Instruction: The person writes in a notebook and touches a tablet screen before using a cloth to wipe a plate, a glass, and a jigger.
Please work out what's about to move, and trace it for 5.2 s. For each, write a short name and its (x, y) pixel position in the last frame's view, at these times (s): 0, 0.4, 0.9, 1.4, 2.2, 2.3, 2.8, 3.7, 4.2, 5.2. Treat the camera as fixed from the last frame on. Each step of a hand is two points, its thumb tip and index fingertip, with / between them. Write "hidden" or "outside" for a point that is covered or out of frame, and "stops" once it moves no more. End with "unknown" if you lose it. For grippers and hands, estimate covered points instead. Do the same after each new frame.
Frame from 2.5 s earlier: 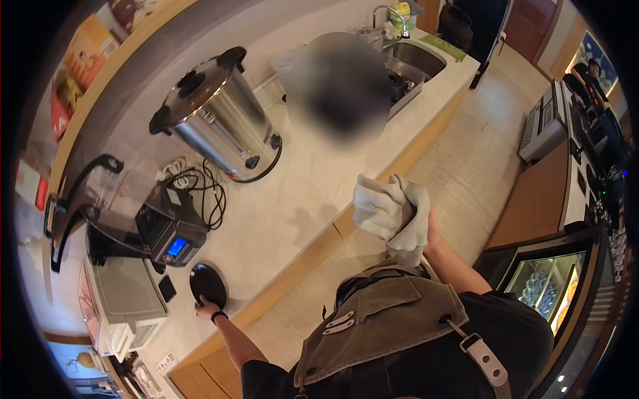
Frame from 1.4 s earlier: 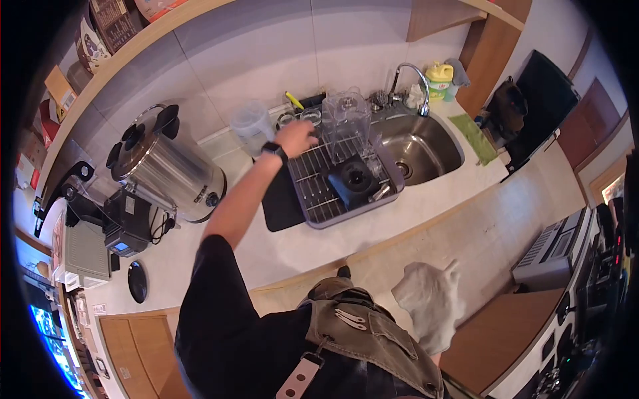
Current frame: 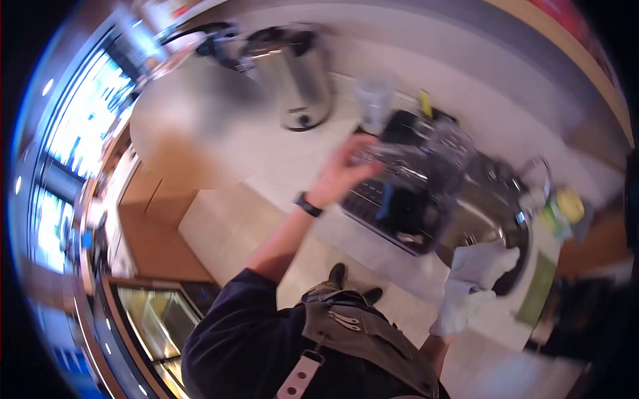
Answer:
pale grey-green cloth: (471, 282) (383, 224) (217, 278) (159, 288) (153, 212) (152, 201) (170, 167) (148, 182) (141, 164) (152, 175)
tall clear glass: (394, 163) (321, 219) (169, 266) (132, 285) (142, 195) (142, 182) (150, 155) (132, 179) (143, 170) (145, 177)
left hand: (376, 168)/(375, 146) (322, 229)/(312, 206) (162, 256)/(170, 250) (133, 291)/(127, 277) (136, 197)/(147, 198) (134, 185)/(144, 186) (150, 158)/(145, 152) (130, 189)/(133, 177) (155, 162)/(160, 164) (160, 175)/(167, 172)
right hand: (465, 282)/(476, 265) (362, 234)/(371, 207) (212, 281)/(208, 260) (149, 262)/(148, 264) (151, 207)/(150, 193) (148, 193)/(152, 179) (166, 155)/(169, 149) (141, 170)/(148, 165) (140, 182)/(143, 153) (147, 179)/(144, 160)

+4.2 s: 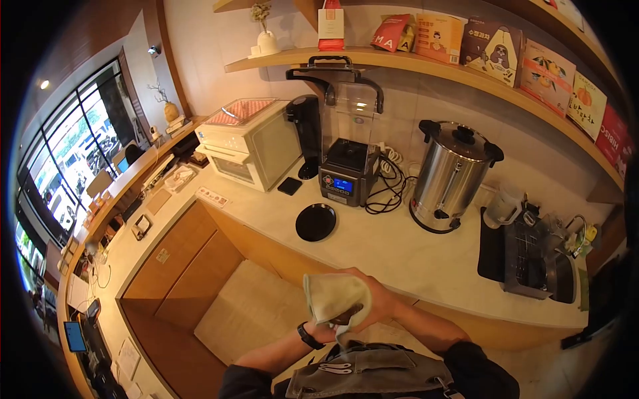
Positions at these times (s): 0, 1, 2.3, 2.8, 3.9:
pale grey-green cloth: (336, 297) (321, 309) (279, 271) (272, 276) (286, 261)
tall clear glass: (339, 307) (324, 318) (283, 277) (277, 280) (291, 266)
red tea pouch: (390, 33) (390, 33) (360, 31) stops
yellow tea pouch: (406, 38) (406, 38) (406, 38) (400, 33) (379, 32)
left hand: (327, 287)/(354, 291) (324, 306)/(337, 299) (267, 282)/(272, 274) (267, 278)/(272, 273) (277, 268)/(283, 260)
right hand: (344, 332)/(333, 273) (342, 321)/(322, 287) (363, 20)/(367, 16) (408, 14)/(408, 8) (410, 28)/(411, 22)

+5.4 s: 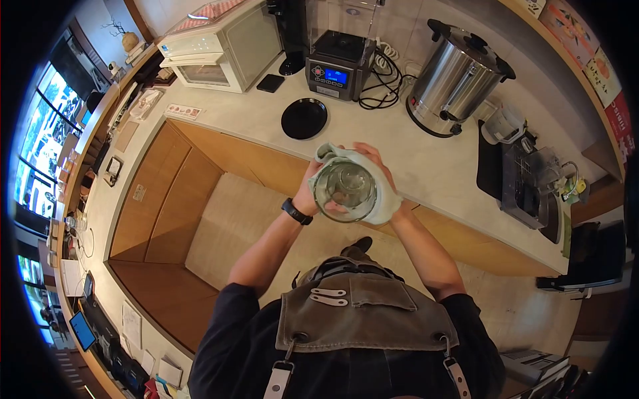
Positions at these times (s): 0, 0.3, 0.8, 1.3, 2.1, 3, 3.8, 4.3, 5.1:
pale grey-green cloth: (371, 190) (365, 189) (312, 177) (347, 181) (416, 205) (515, 262) (544, 258) (557, 245) (574, 247)
tall clear glass: (344, 188) (337, 193) (334, 147) (336, 163) (407, 158) (389, 127) stops
short clear glass: hidden hidden hidden hidden hidden (530, 148) (530, 148) (530, 149) (543, 160)
left hand: (340, 183)/(340, 149) (333, 175)/(340, 158) (279, 162)/(274, 151) (344, 189)/(320, 148) (418, 177)/(400, 149) (409, 135)/(382, 123) (557, 196)/(556, 193) (523, 152)/(532, 145) (544, 165)/(546, 147)
right hand: (335, 202)/(345, 155) (333, 197)/(340, 157) (351, 154)/(324, 143) (376, 141)/(328, 142) (432, 203)/(420, 193) (534, 271)/(520, 257) (555, 261)/(548, 251) (568, 252)/(562, 241) (578, 245)/(572, 238)

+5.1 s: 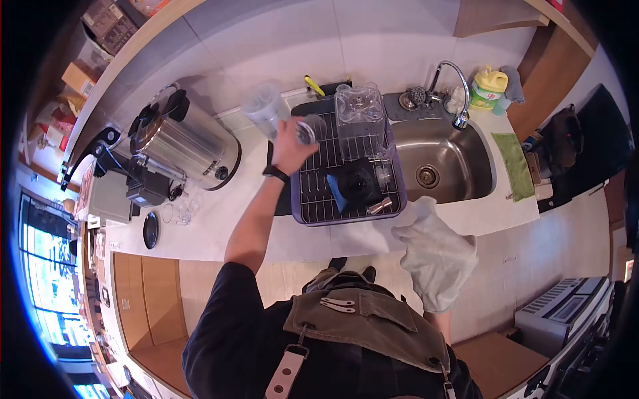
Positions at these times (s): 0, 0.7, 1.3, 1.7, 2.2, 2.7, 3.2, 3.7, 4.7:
pale grey-green cloth: (437, 252) (454, 267) (450, 254) (326, 226) (258, 291) (185, 337) (155, 351) (142, 359) (166, 352)
short clear glass: (310, 130) (293, 120) (308, 154) (308, 222) (235, 297) (186, 328) (152, 349) (143, 355) (157, 349)
left hand: (313, 138)/(295, 113) (309, 131)/(290, 106) (308, 169)/(290, 139) (276, 202)/(303, 197) (231, 312)/(219, 299) (164, 339)/(163, 329) (145, 356)/(145, 348) (136, 359)/(135, 351) (158, 355)/(142, 351)
right hand: (446, 246)/(438, 228) (452, 259)/(460, 246) (444, 252)/(445, 233) (316, 237)/(318, 203) (233, 274)/(226, 269) (174, 325)/(169, 321) (154, 351)/(146, 342) (142, 359)/(134, 350) (146, 332)/(150, 337)

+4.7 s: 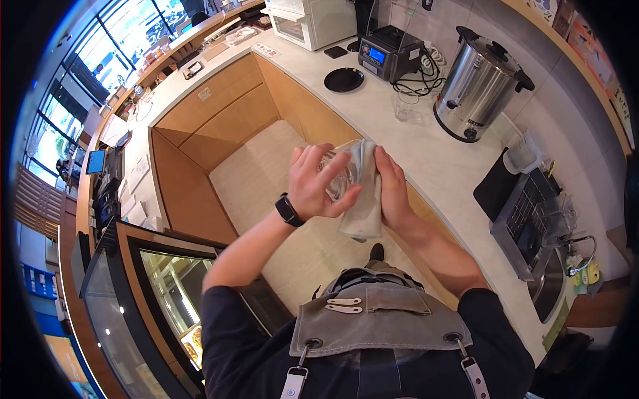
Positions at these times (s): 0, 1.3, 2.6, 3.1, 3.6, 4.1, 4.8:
pale grey-green cloth: (363, 195) (360, 206) (397, 234) (371, 192) (378, 190) (365, 184) (350, 193)
short clear glass: (341, 175) (357, 191) (387, 248) (374, 197) (385, 186) (370, 178) (351, 190)
left hand: (355, 186)/(347, 156) (329, 184)/(355, 168) (367, 204)/(389, 203) (324, 198)/(359, 177) (293, 204)/(338, 180) (283, 199)/(324, 176) (312, 193)/(333, 182)
right hand: (381, 150)/(361, 157) (349, 239)/(363, 156) (393, 278)/(377, 219) (340, 234)/(377, 170) (350, 214)/(375, 162) (342, 214)/(364, 157) (322, 220)/(347, 165)

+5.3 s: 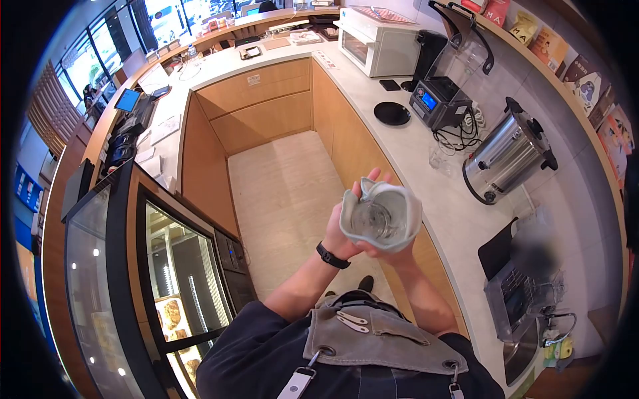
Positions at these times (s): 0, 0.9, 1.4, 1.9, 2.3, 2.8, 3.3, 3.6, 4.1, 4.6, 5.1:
pale grey-green cloth: (384, 214) (411, 192) (439, 217) (462, 228) (450, 233) (470, 232) (479, 232) (483, 240) (509, 314) (486, 361) (494, 380)
short clear glass: (377, 216) (417, 183) (443, 191) (457, 207) (462, 191) (424, 142) (422, 138) (424, 146) stops
steel jigger: hidden hidden hidden hidden hidden hidden hidden (508, 328) (508, 328) (512, 331) (559, 331)
left hand: (353, 184)/(381, 175) (384, 187)/(406, 184) (428, 198)/(426, 186) (473, 221)/(464, 190) (470, 208)/(457, 174) (432, 155)/(419, 134) (425, 147)/(417, 127) (452, 170)/(450, 173) (530, 290)/(530, 290) (511, 334)/(512, 328) (557, 338)/(558, 330)
right hand: (363, 233)/(392, 186) (414, 197)/(414, 171) (470, 196)/(440, 181) (476, 213)/(464, 204) (455, 212)/(445, 207) (480, 223)/(468, 219) (497, 240)/(485, 228) (495, 241)/(487, 238) (508, 338)/(514, 318) (497, 367)/(495, 351) (500, 382)/(502, 371)

